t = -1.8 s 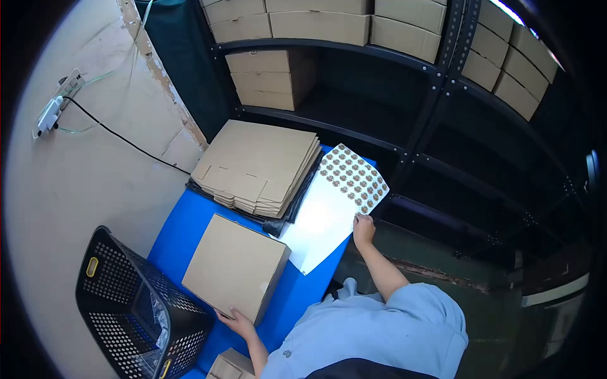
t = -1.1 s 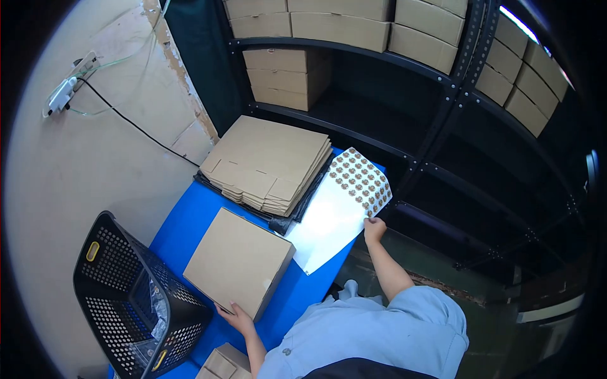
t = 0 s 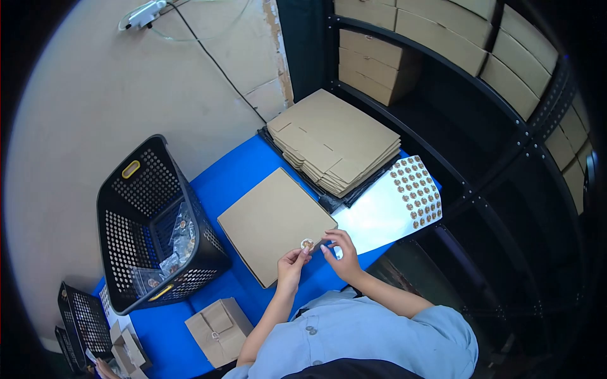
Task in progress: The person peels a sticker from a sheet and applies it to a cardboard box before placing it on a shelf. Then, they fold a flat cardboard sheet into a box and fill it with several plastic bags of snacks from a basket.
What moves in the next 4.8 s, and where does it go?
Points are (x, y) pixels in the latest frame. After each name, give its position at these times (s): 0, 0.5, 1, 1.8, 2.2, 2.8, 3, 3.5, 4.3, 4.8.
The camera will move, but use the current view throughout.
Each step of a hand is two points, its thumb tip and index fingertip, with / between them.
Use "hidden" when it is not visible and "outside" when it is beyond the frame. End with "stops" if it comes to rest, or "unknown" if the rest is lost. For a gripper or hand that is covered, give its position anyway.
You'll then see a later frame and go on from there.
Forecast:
round printed sticker: (307, 244) (313, 250) (301, 257) stops
left hand: (306, 250)/(308, 249) (281, 245)/(270, 229) (295, 249)/(288, 232) unknown
right hand: (320, 252)/(320, 242) (317, 250)/(317, 254) (302, 256)/(303, 261) (304, 258)/(305, 260) (303, 257)/(304, 260) (305, 257)/(307, 260) (304, 256)/(306, 258) (306, 256)/(308, 258) (299, 253)/(304, 262) (297, 255)/(303, 259)

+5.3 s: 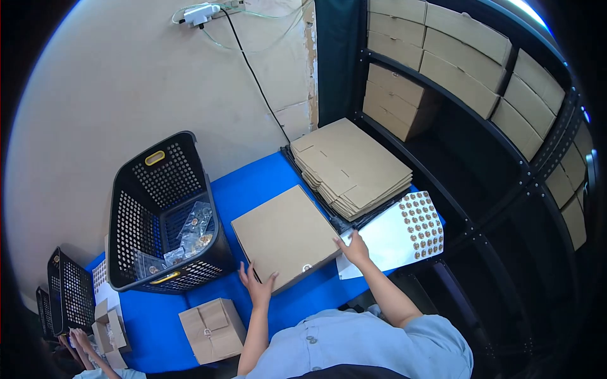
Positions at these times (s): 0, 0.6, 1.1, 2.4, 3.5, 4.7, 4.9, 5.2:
large shallow cardboard box: (285, 238) (329, 221) (420, 195) (446, 146) (441, 152) stops
round printed sticker: (307, 268) (328, 275) (400, 233) (434, 151) stops
small cardboard box with folded top flaps: (211, 330) (211, 330) (211, 330) (211, 330) (211, 330) (216, 330) (240, 334) (284, 303)
left hand: (274, 275)/(254, 259) (282, 259)/(265, 239) (382, 194)/(373, 174) (443, 165)/(445, 153) (335, 246)/(327, 231) (237, 351)/(226, 356) (261, 358)/(248, 355) (290, 341)/(258, 324)
right hand: (337, 239)/(349, 241) (378, 264)/(392, 239) (420, 258)/(453, 241) (448, 182)/(464, 170) (409, 211)/(414, 197) (228, 321)/(223, 296) (256, 322)/(252, 305) (316, 299)/(312, 281)

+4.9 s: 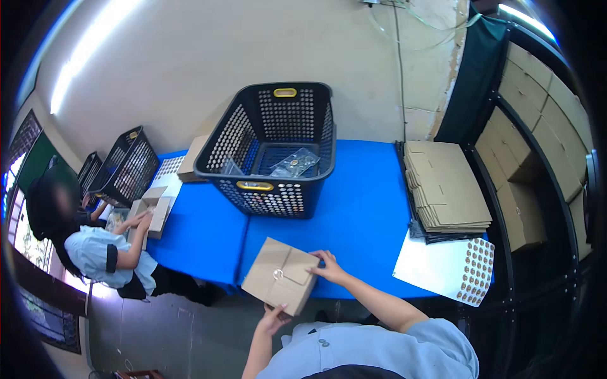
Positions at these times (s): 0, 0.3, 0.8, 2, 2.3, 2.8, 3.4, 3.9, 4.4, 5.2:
small cardboard box with folded top flaps: (280, 276) (353, 265) (489, 329) hidden hidden hidden hidden hidden hidden hidden
left hand: (285, 306)/(271, 299) (329, 302)/(308, 273) (447, 334)/(454, 303) unknown
right hand: (307, 271)/(311, 255) (375, 276)/(378, 259) (469, 375)/(477, 377) unknown

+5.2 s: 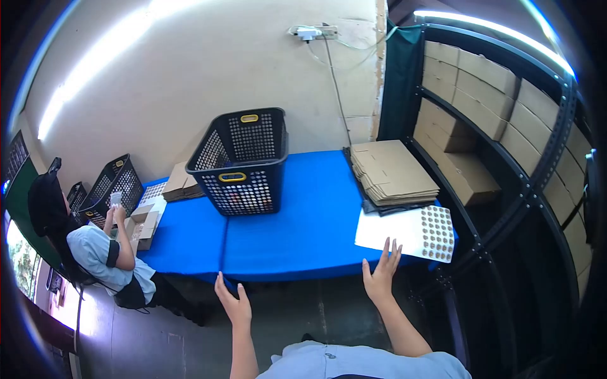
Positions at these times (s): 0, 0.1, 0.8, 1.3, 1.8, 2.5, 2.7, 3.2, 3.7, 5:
flat cardboard box blank with raised tabs: hidden hidden hidden hidden hidden (358, 191) (357, 199) (362, 202) (353, 189) (357, 169)
flat cardboard box blank: (393, 169) (393, 169) (393, 169) (393, 169) (390, 176) (370, 192) (370, 197) (375, 197) (404, 204) (406, 152)
left hand: (238, 286)/(221, 273) (238, 281)/(222, 268) (224, 275)/(209, 269) (261, 213)/(252, 207) (311, 206)/(306, 201) (351, 199)/(344, 201) (350, 198)/(343, 201) (348, 195)/(343, 199) (344, 182)/(342, 186) (352, 194)/(364, 183)

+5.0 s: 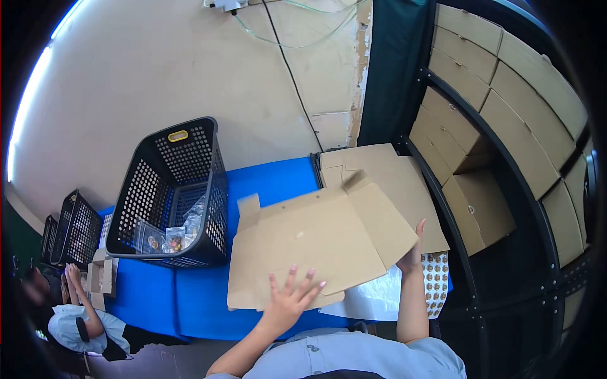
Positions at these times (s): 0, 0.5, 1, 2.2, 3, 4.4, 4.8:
flat cardboard box blank with raised tabs: (313, 245) (297, 253) (291, 255) (283, 255) (286, 260) stops
flat cardboard box blank: (400, 198) (389, 206) (388, 204) (385, 200) (387, 202) (373, 194) (367, 200)
left hand: (301, 296)/(319, 280) (301, 303)/(318, 292) (308, 319)/(311, 297) (279, 296)/(276, 283) (278, 297)/(276, 283) (276, 305)/(272, 292) (294, 238)/(298, 236)
right hand: (420, 222)/(389, 216) (377, 240)/(381, 227) (371, 223)/(375, 210) (361, 222)/(362, 208) (402, 245)/(404, 242) (407, 219)/(407, 218) (406, 221)/(404, 215)

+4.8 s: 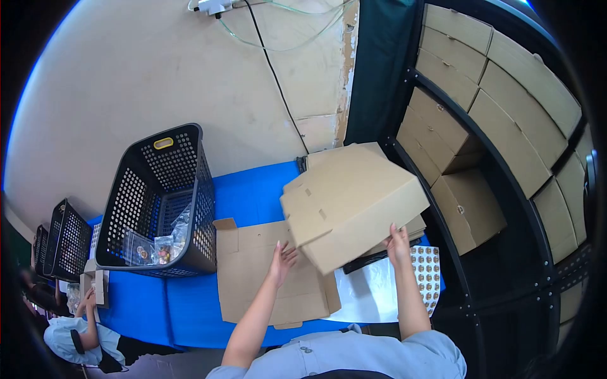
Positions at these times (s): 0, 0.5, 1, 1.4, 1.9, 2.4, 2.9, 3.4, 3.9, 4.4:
flat cardboard box blank with raised tabs: (274, 274) (274, 274) (274, 274) (274, 274) (274, 274) (276, 266) (258, 279) (249, 285) (248, 297) (247, 298)
flat cardboard box blank: (355, 205) (351, 203) (350, 200) (362, 201) (369, 199) (367, 197) (361, 201) stops
left hand: (283, 244)/(286, 242) (302, 237)/(298, 232) (309, 228)/(303, 220) (331, 215)/(324, 213) (342, 216)/(323, 204) (263, 291)/(256, 277) (246, 319)/(230, 306) (254, 323)/(246, 313) (249, 335)/(253, 336) (259, 340)/(257, 333)
right hand: (395, 224)/(393, 218) (403, 245)/(402, 240) (424, 229)/(417, 229) (419, 227)/(417, 222) (411, 232)/(418, 236) (406, 237)/(421, 227) (323, 284)/(327, 262) (319, 285)/(327, 261) (322, 285)/(321, 265) (310, 289)/(316, 278)

